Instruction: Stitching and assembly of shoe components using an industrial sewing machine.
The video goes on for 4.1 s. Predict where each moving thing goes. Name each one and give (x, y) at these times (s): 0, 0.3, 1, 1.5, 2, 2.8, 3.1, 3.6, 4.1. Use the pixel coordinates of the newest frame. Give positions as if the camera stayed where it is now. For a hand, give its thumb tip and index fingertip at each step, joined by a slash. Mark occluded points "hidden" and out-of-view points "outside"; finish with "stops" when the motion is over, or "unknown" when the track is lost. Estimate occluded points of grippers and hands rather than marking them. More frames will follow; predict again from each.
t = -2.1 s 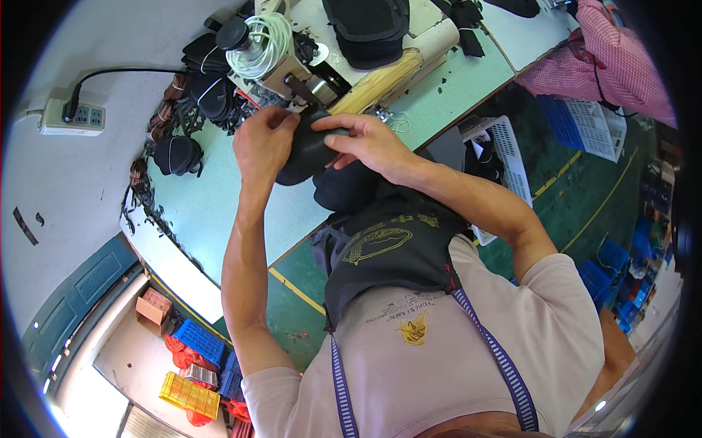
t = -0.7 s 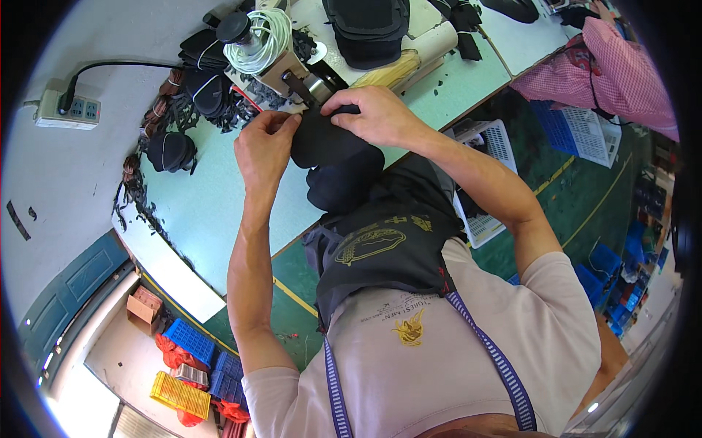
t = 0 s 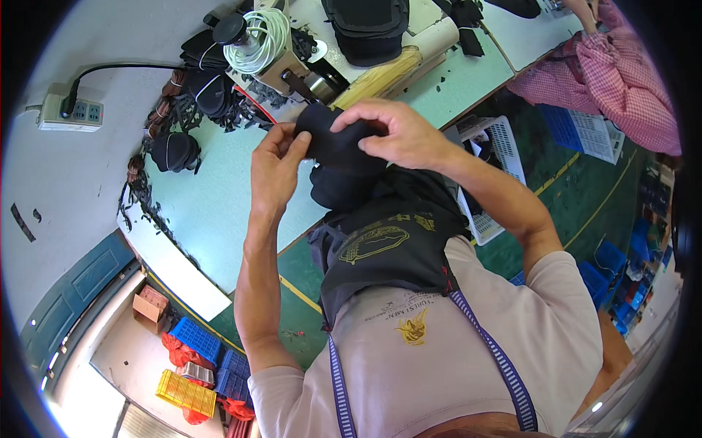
black leather shoe piece: (341, 142) (335, 148) (311, 150) (410, 16) (367, 12) stops
black leather shoe piece: (343, 189) (343, 189) (343, 189) (343, 189) (359, 175) (334, 116) (346, 139) (344, 122) (315, 149)
left hand: (308, 134)/(304, 127) (293, 117)/(288, 114) (293, 121)/(289, 120) (320, 159)/(313, 157) (327, 175)/(321, 168) (302, 109)/(296, 109) (307, 132)/(303, 124) (303, 109)/(296, 107) (295, 125)/(289, 125)
right hand: (363, 143)/(339, 132) (342, 133)/(325, 120) (327, 150)/(315, 132) (416, 34)/(409, 1) (363, 133)/(348, 138) (354, 98)/(341, 95) (363, 134)/(342, 124) (356, 121)/(339, 107) (330, 159)/(317, 135)

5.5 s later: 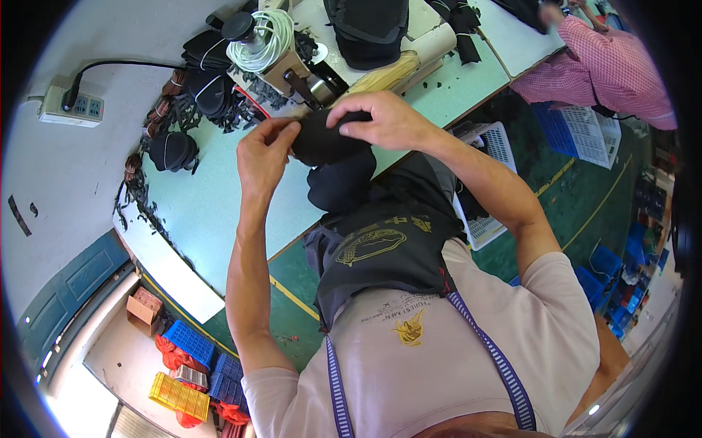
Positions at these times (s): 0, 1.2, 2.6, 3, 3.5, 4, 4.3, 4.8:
black leather shoe piece: (329, 137) (341, 123) (366, 14) stops
black leather shoe piece: (341, 182) (341, 182) (343, 176) (329, 136) (343, 112) (330, 148) (346, 125) (301, 149)
left hand: (296, 126)/(296, 124) (303, 107)/(297, 104) (323, 186)/(313, 176) (296, 126)/(295, 123) (304, 109)/(296, 109) (296, 124)/(291, 118) (302, 115)/(299, 114) (291, 115)/(285, 114)
right hand: (344, 132)/(331, 122) (351, 117)/(338, 103) (387, 92)/(369, 91) (341, 130)/(328, 122) (354, 96)/(342, 86) (339, 140)/(325, 130) (357, 124)/(343, 105) (323, 152)/(311, 134)

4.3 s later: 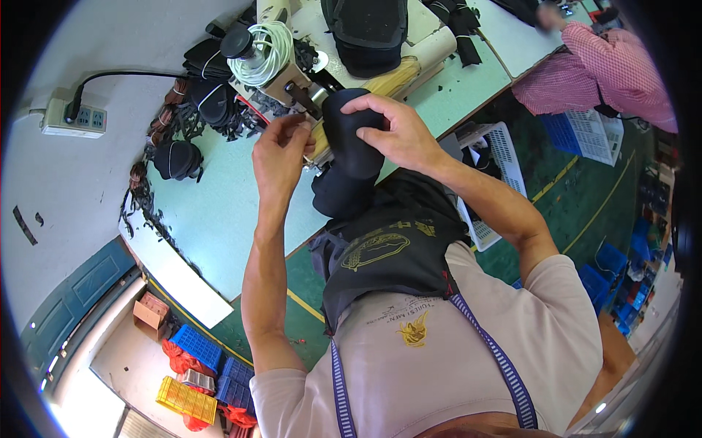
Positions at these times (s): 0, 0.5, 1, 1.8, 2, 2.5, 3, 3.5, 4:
black leather shoe piece: (351, 131) (306, 156) (384, 24) (373, 25) stops
black leather shoe piece: (342, 194) (342, 194) (349, 179) (333, 145) (333, 143) (349, 116) (336, 153) (343, 151) (332, 127)
left hand: (306, 122)/(303, 120) (295, 122)/(289, 121) (324, 192)/(313, 187) (299, 125)/(293, 125) (298, 122)/(289, 123) (311, 122)/(305, 121) (296, 126)/(291, 123) (310, 136)/(309, 133) (303, 118)/(296, 120)
right hand: (362, 131)/(347, 112) (328, 159)/(316, 141) (422, 36)/(418, 11) (343, 127)/(334, 119) (340, 121)/(332, 115) (360, 102)/(345, 95) (343, 139)/(328, 129) (348, 154)/(336, 129) (350, 115)/(342, 96)

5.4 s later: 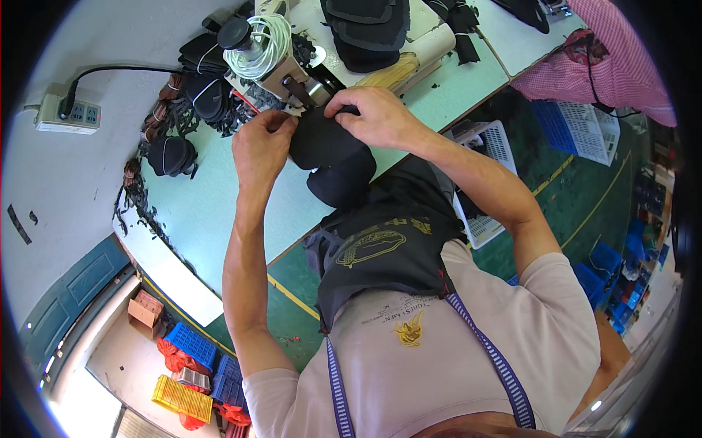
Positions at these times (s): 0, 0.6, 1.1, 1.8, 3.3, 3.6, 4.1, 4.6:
black leather shoe piece: (326, 139) (347, 138) (341, 128) (316, 137) (364, 17) stops
black leather shoe piece: (341, 181) (341, 181) (341, 181) (341, 181) (333, 151) (328, 140) (355, 125) (333, 143)
left hand: (292, 118)/(285, 118) (308, 134)/(303, 129) (299, 113)/(295, 114) (298, 111)/(288, 111) (300, 139)/(304, 135) (295, 118)/(286, 119) (303, 128)/(296, 125) (296, 117)/(289, 118)
right hand: (339, 118)/(330, 112) (362, 131)/(341, 120) (348, 120)/(333, 107) (330, 136)/(324, 119) (345, 141)/(332, 134) (334, 119)/(326, 114) (359, 113)/(343, 104) (339, 126)/(327, 113)

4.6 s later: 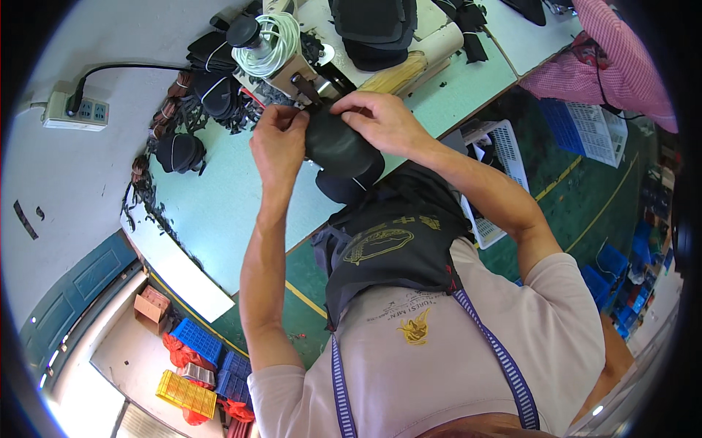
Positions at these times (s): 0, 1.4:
black leather shoe piece: (340, 141) (375, 4)
left hand: (302, 115)/(295, 117) (377, 72)/(357, 45)
right hand: (345, 125)/(334, 111) (425, 25)/(416, 1)

